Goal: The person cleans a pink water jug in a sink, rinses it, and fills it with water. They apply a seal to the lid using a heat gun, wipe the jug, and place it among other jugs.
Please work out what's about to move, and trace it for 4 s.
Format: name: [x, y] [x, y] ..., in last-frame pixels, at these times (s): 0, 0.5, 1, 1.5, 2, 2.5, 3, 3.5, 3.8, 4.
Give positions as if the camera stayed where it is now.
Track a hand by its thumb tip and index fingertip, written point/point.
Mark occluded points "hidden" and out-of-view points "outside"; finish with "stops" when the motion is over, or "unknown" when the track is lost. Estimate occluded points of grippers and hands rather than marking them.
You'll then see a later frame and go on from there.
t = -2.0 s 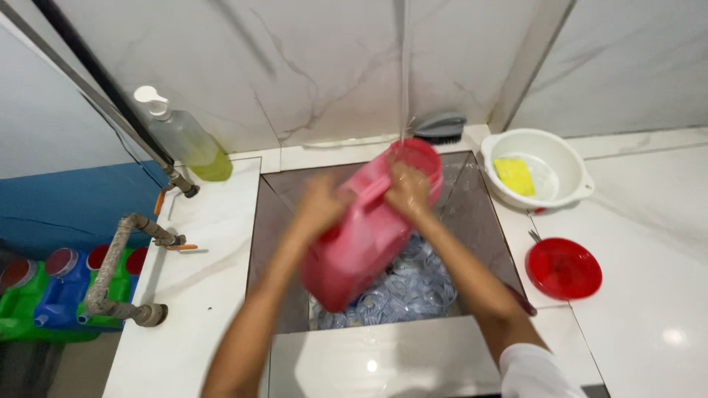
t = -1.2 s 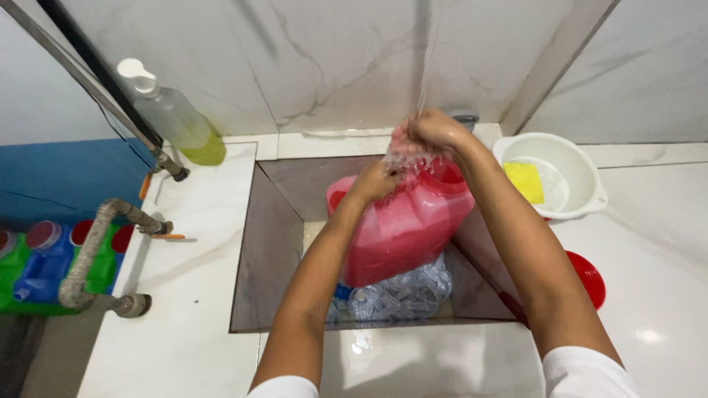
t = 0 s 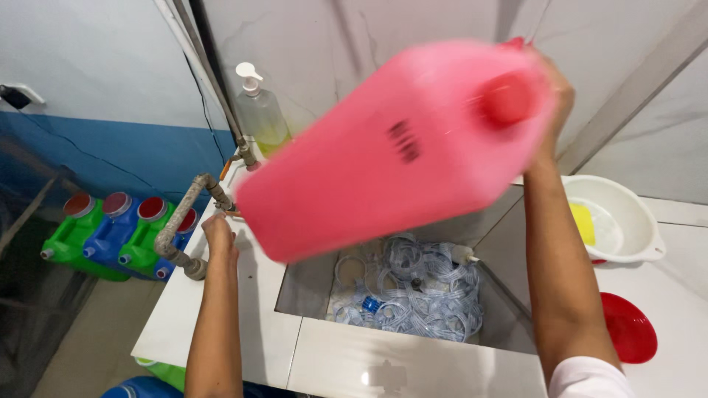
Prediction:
pink water jug: [393, 149] [452, 189] [498, 202] [478, 192] [485, 197] [508, 179] [481, 172] [389, 140] [451, 167] [571, 223]
orange valve lever: [232, 214] [220, 202] [207, 191] [207, 191] [207, 192] [223, 202] [239, 211] stops
left hand: [222, 208]/[227, 208] [243, 196]/[245, 193] [202, 177]/[210, 173] [212, 188]/[193, 175] [214, 192]/[198, 178] [255, 181]/[241, 174] [347, 173]/[357, 152] [332, 212]/[334, 184] [387, 228]/[378, 189] [437, 250]/[425, 192]
right hand: [506, 103]/[515, 69] [435, 222]/[436, 205] [439, 232]/[439, 215] [443, 231]/[443, 214] [448, 229]/[447, 213] [446, 213]/[439, 194] [481, 205]/[470, 185] [500, 212]/[495, 198] [532, 262]/[524, 237] [576, 299]/[565, 269]

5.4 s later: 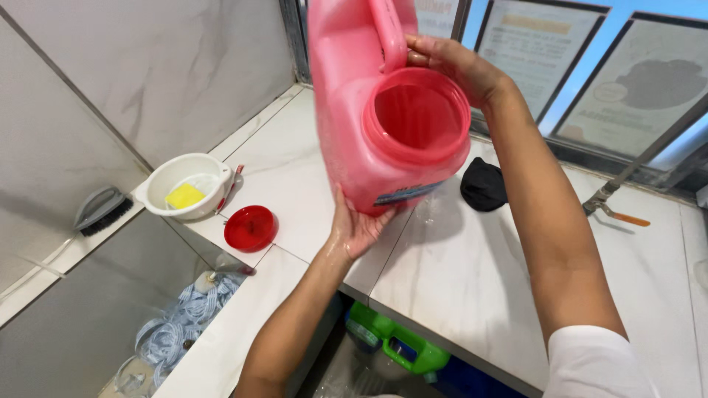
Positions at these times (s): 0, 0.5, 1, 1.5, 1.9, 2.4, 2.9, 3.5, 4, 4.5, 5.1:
pink water jug: [382, 111] [406, 136] [404, 159] stops
large red lid: [250, 228] [250, 228] [250, 228] [249, 224] [400, 256] [680, 314] outside outside outside outside outside
large printed plastic seal band: hidden hidden hidden hidden hidden hidden hidden outside outside outside [699, 317]
left hand: [336, 180]/[384, 181] [368, 205]/[421, 223] [369, 219]/[394, 239] [260, 231]/[259, 231] [391, 278]/[385, 270] [602, 285]/[610, 291] [570, 265]/[574, 269] [622, 275]/[630, 280] outside outside outside/[700, 305]
right hand: [426, 44]/[390, 43] [467, 88]/[456, 95] [437, 128]/[424, 129] [457, 202]/[458, 193] [499, 261]/[499, 250] outside [676, 227]/[681, 219] outside outside outside [700, 328]/outside

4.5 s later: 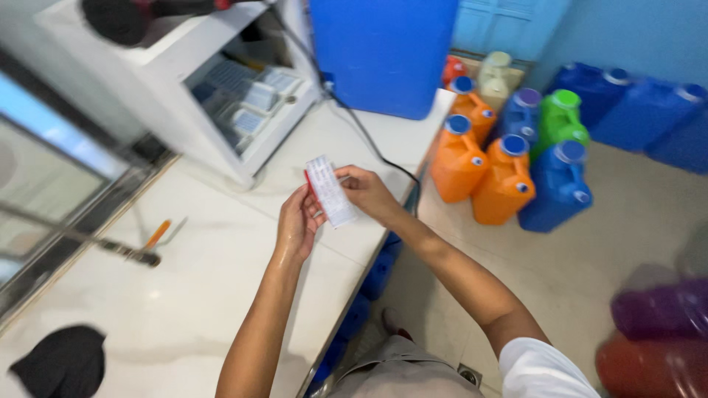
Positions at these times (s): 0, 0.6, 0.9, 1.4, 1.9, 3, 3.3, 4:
large red lid: [315, 190] [284, 213] [271, 214] [248, 215] [241, 216] [214, 216] [195, 240] [154, 261]
large printed plastic seal band: [330, 191] [286, 197] [256, 201] [234, 234] [233, 230] [209, 233] [196, 242] [150, 262]
red and black heat gun: [144, 13] [144, 13] [144, 13] [144, 13] [144, 13] [144, 13] [154, 9] [250, 6]
left hand: [305, 185]/[321, 184] [264, 186]/[278, 191] [236, 200]/[243, 197] [226, 235]/[233, 226] [232, 233]/[241, 225] [205, 239]/[202, 222] [174, 246]/[168, 230] [130, 267]/[120, 254]
right hand: [336, 192]/[329, 179] [295, 200]/[280, 190] [290, 193]/[267, 182] [260, 199]/[234, 189] [233, 198]/[215, 203] [215, 181]/[203, 174] [187, 33]/outside [285, 77]/[267, 67]

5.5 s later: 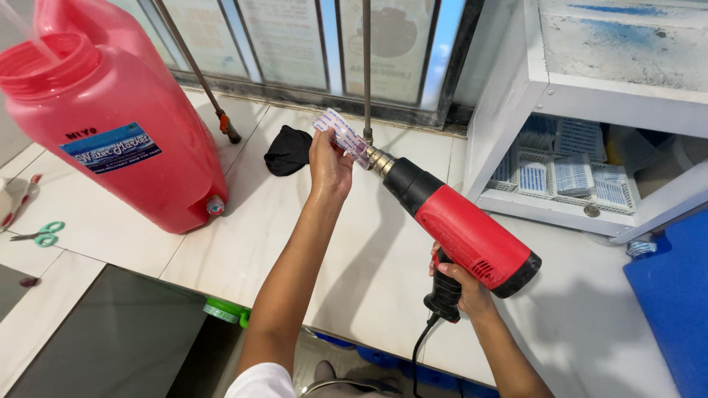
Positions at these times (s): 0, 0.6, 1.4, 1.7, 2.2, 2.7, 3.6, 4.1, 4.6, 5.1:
large red lid: [343, 142] [340, 145] [336, 148] [328, 141] [325, 140] [324, 141] [332, 146] [333, 160] [331, 165] [328, 154]
large printed plastic seal band: [344, 137] [339, 143] [334, 146] [326, 139] [322, 138] [321, 139] [322, 149] [321, 156] [318, 155] [315, 154]
red and black heat gun: [459, 230] [462, 239] [449, 242] [452, 235] [451, 229] [453, 230] [469, 219] [471, 203] [462, 192] [445, 204]
left hand: [330, 131]/[335, 122] [314, 131]/[317, 137] [313, 142]/[320, 136] [316, 146]/[321, 133] [299, 150]/[319, 133] [289, 146]/[312, 132] [293, 142]/[305, 130] [298, 153]/[308, 142] [303, 161]/[315, 151] [296, 149]/[314, 138]
right hand: [440, 268]/[437, 250] [445, 276]/[440, 262] [434, 278]/[431, 258] [436, 275]/[432, 254] [436, 271]/[431, 252] [440, 273]/[435, 253] [464, 257]/[448, 250] [467, 244]/[448, 237] [460, 234]/[441, 226] [445, 248]/[430, 236]

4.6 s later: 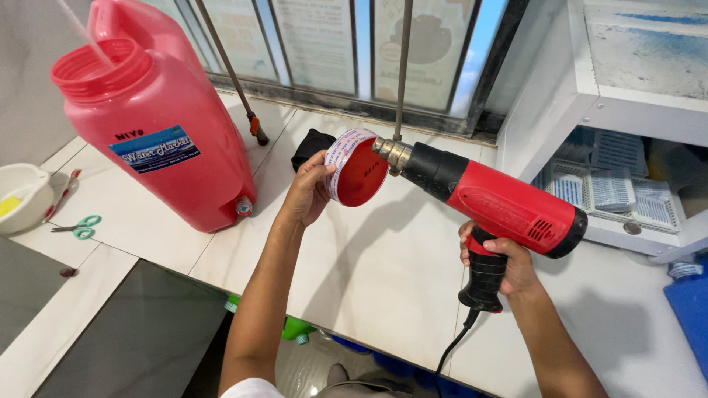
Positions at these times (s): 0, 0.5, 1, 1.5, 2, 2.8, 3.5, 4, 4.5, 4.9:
large red lid: [358, 169] [352, 158] [331, 153] [325, 145] [332, 141] [356, 147] [361, 161] [317, 174] [298, 154] [295, 174]
large printed plastic seal band: [346, 159] [339, 159] [333, 142] [328, 134] [337, 135] [357, 147] [360, 157] [319, 166] [303, 155] [296, 174]
red and black heat gun: [494, 202] [479, 214] [466, 220] [462, 239] [494, 237] [498, 219] [462, 205] [485, 209] [456, 217] [446, 217]
left hand: [332, 165]/[343, 155] [325, 153]/[342, 143] [324, 155]/[342, 140] [317, 148]/[334, 131] [361, 144]/[354, 132] [366, 185]/[382, 173] [367, 196]/[376, 188] [293, 177]/[305, 166] [277, 171]/[286, 156] [302, 184]/[305, 183]
right hand: [489, 244]/[468, 236] [473, 258]/[457, 245] [449, 262]/[446, 244] [441, 275]/[447, 262] [469, 278]/[467, 261] [473, 262]/[471, 245] [446, 247]/[446, 234] [479, 254]/[462, 246] [453, 259]/[437, 253] [437, 256]/[423, 239]

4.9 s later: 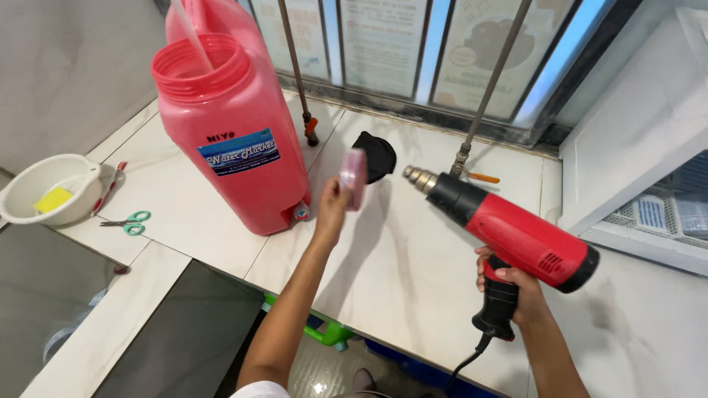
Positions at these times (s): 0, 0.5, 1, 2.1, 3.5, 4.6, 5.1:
large red lid: [353, 179] [340, 209] stops
large printed plastic seal band: [353, 179] [343, 213] stops
red and black heat gun: [509, 232] outside outside outside [405, 1] outside outside
small printed plastic seal: hidden hidden hidden [677, 210] [206, 12] [270, 19] [264, 16]
left hand: [348, 187]/[350, 186] [439, 216]/[441, 207] [671, 219]/[669, 213] [668, 217]/[661, 205] [203, 13]/[204, 15] [272, 19]/[267, 22] [252, 12]/outside
right hand: [500, 273]/[480, 253] [699, 342]/[679, 299] outside outside [407, 53]/[389, 50] [384, 28]/[373, 40] [379, 25]/[371, 36]

